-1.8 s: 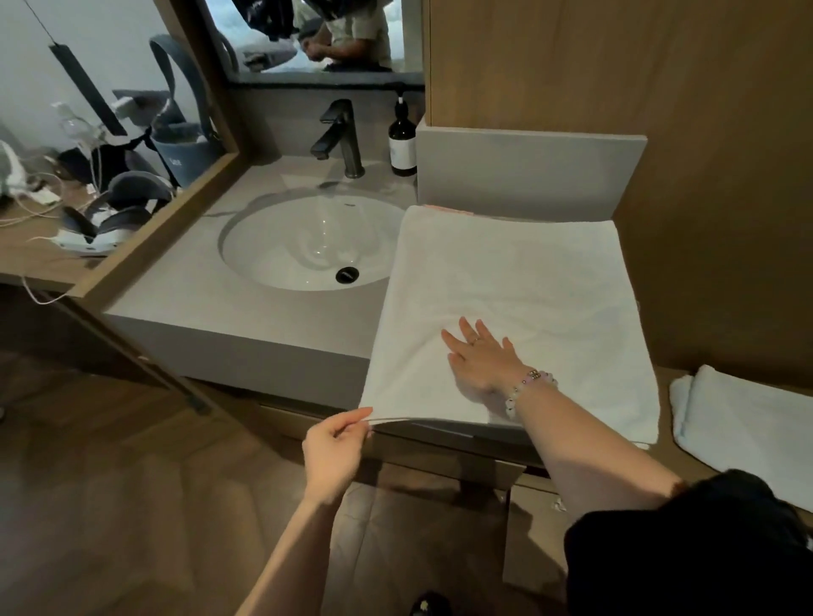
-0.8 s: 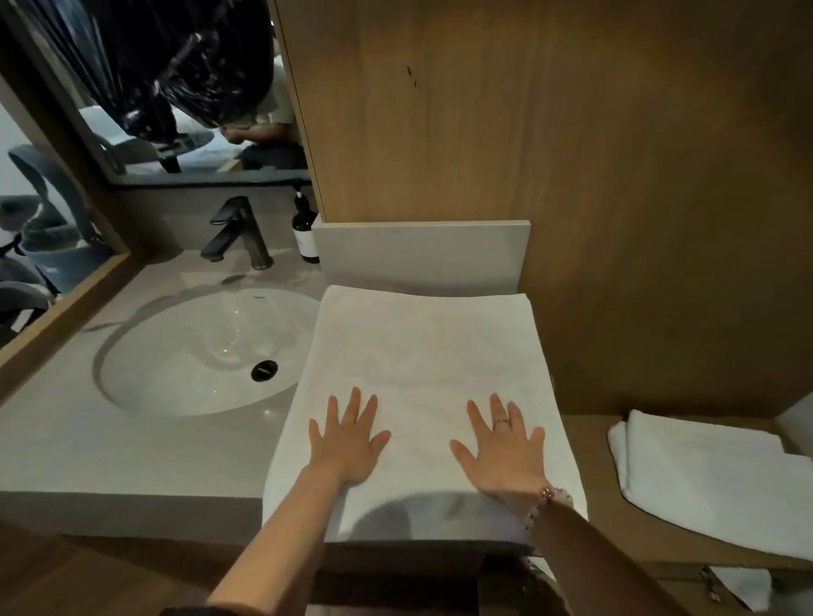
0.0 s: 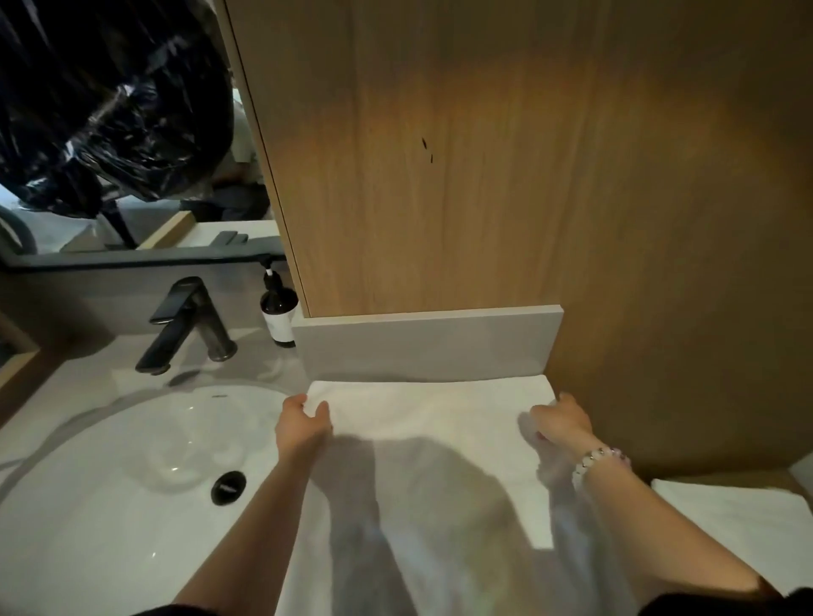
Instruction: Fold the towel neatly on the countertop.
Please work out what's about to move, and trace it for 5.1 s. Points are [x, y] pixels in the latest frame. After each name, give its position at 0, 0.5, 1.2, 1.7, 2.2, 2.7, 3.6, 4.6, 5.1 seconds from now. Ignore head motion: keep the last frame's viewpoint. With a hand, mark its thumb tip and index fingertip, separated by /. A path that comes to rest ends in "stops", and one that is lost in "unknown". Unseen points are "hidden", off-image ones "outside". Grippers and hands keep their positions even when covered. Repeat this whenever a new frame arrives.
white towel: [438, 508] [440, 505] [446, 496] [444, 513] [463, 559] [466, 574] [469, 573] [464, 575] [460, 577]
left hand: [321, 404]/[305, 401] [317, 380]/[322, 412] [299, 371]/[312, 384] [296, 395]/[278, 379] [293, 524]/[282, 492] [301, 565]/[282, 514] [291, 547]/[288, 524] [396, 508]/[352, 454] [414, 528]/[377, 479]
right hand: [539, 417]/[559, 402] [537, 363]/[534, 393] [558, 361]/[558, 370] [559, 386]/[575, 375] [586, 475]/[592, 445] [597, 497]/[607, 467] [565, 496]/[582, 470] [512, 473]/[528, 427] [505, 537]/[497, 462]

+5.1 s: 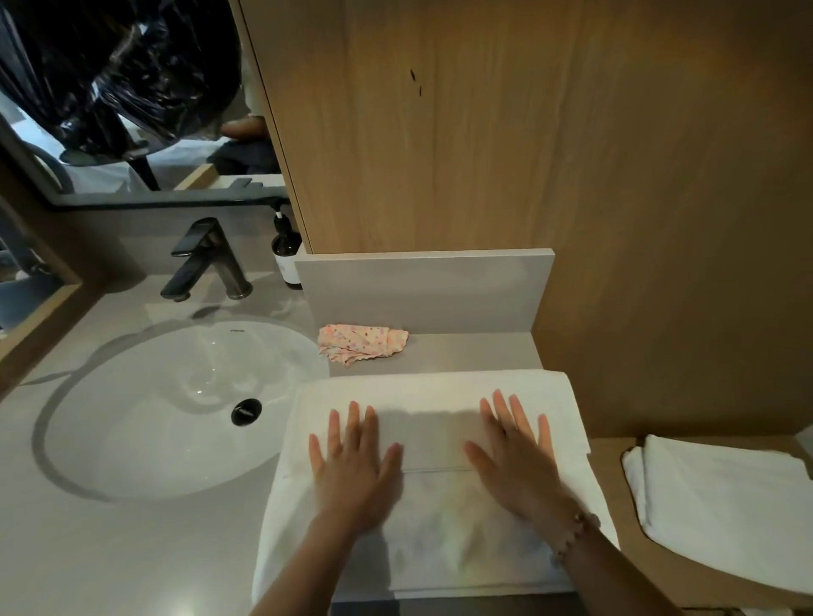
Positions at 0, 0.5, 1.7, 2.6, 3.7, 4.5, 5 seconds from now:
white towel: [434, 480] [434, 439] [431, 453] [435, 413] [424, 386] stops
left hand: [397, 438]/[368, 399] [406, 406]/[372, 374] [284, 524]/[270, 496] [282, 427]/[287, 443] [295, 365]/[295, 387] [304, 363]/[288, 364] [413, 370]/[403, 341]
right hand: [473, 445]/[480, 393] [461, 405]/[476, 366] [553, 510]/[595, 483] [583, 398]/[584, 391] [544, 349]/[555, 354] [544, 357]/[563, 350] [439, 363]/[442, 342]

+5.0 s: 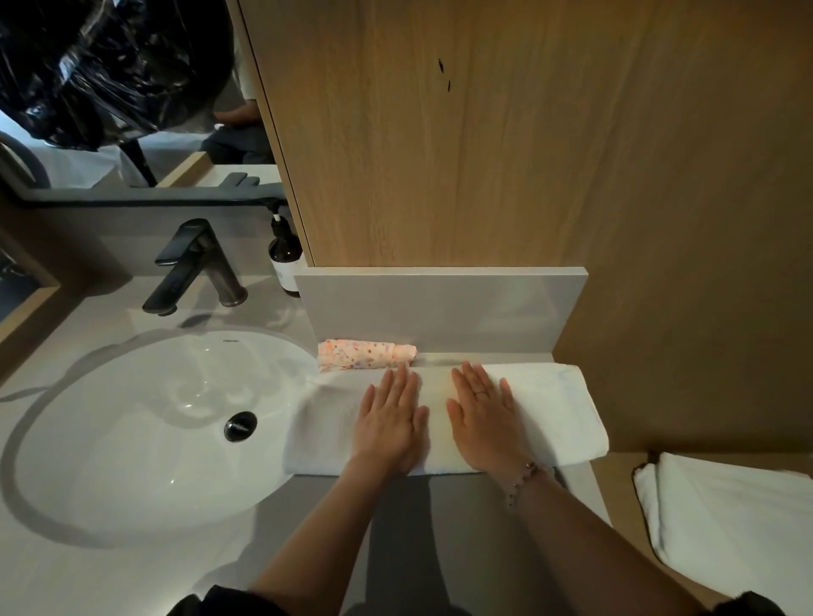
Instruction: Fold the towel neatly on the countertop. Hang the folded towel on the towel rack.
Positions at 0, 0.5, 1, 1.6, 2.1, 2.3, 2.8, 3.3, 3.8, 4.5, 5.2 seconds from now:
white towel: [442, 419] [447, 419] [450, 427] [450, 452] [462, 441] [525, 453] hidden hidden hidden hidden hidden
left hand: [425, 399]/[413, 363] [387, 403]/[366, 365] [407, 466]/[409, 482] [412, 467]/[387, 461] [417, 418]/[395, 391] [479, 415]/[463, 368] unknown
right hand: [457, 398]/[455, 364] [505, 379]/[511, 352] [404, 406]/[422, 377] [417, 403]/[430, 407] [473, 353]/[478, 362] [568, 360]/[569, 358] unknown

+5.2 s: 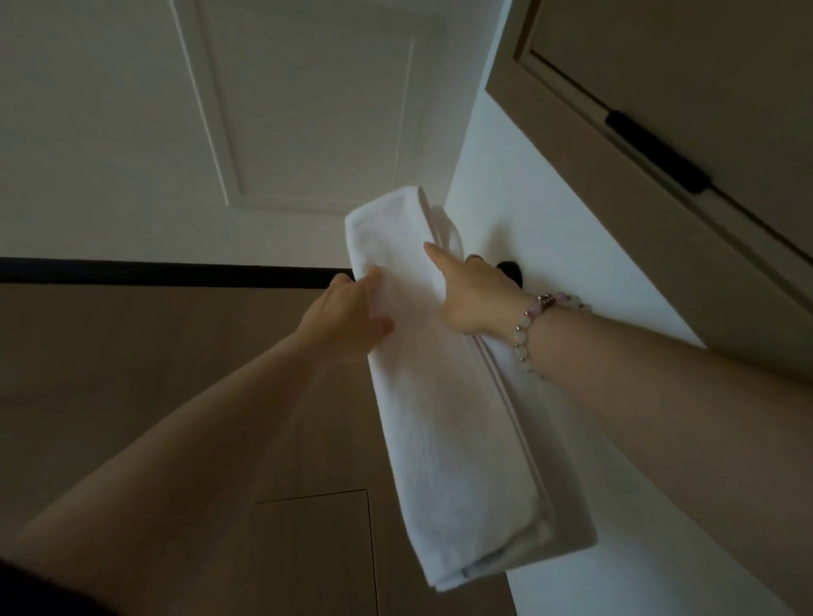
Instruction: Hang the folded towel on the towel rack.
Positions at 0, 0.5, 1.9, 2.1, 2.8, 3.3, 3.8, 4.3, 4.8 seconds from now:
white towel: [447, 387] [429, 393] [468, 367] [465, 364] [441, 330] [407, 318] [403, 329] [431, 332] [465, 337]
left hand: [393, 319]/[381, 270] [390, 307]/[381, 249] [419, 291]/[405, 297] [409, 283]/[398, 290] [411, 300]/[399, 311] [381, 280]/[368, 294] [371, 305]/[391, 326] [402, 310]/[410, 325] [446, 326]/[440, 338]
right hand: [451, 303]/[425, 237] [426, 293]/[419, 260] [454, 271]/[490, 238] [462, 263]/[480, 254] [431, 258]/[440, 268] [414, 290]/[434, 306] [413, 277]/[433, 304] [456, 324]/[460, 337] [489, 337]/[487, 352]

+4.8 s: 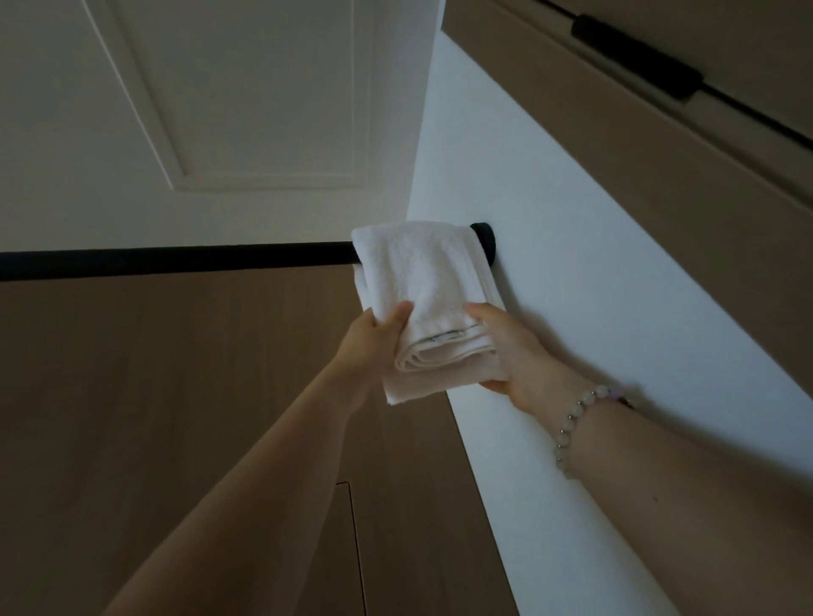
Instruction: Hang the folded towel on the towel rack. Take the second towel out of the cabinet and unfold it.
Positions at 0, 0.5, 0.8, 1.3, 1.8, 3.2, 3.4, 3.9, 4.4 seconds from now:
white towel: [429, 307] [436, 296] [435, 288] [415, 419] hidden hidden hidden hidden hidden
left hand: [410, 297]/[408, 312] [415, 303]/[415, 336] [403, 306]/[406, 346] outside unknown
right hand: [460, 306]/[461, 323] [475, 306]/[481, 311] [477, 306]/[495, 319] outside unknown

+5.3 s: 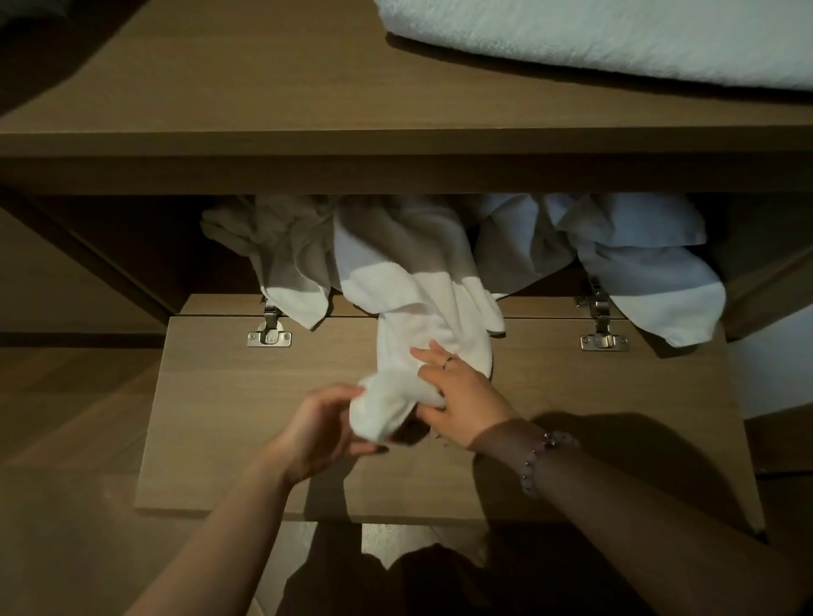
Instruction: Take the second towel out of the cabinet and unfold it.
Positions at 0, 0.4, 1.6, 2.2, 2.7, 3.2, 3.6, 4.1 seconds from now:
crumpled white towel: [417, 311] [407, 351] [436, 199] hidden hidden hidden hidden hidden
left hand: [371, 393]/[397, 397] [392, 312]/[390, 333] [389, 298]/[421, 318] unknown
right hand: [411, 402]/[408, 376] [405, 385]/[432, 408] [493, 280]/[492, 341] unknown

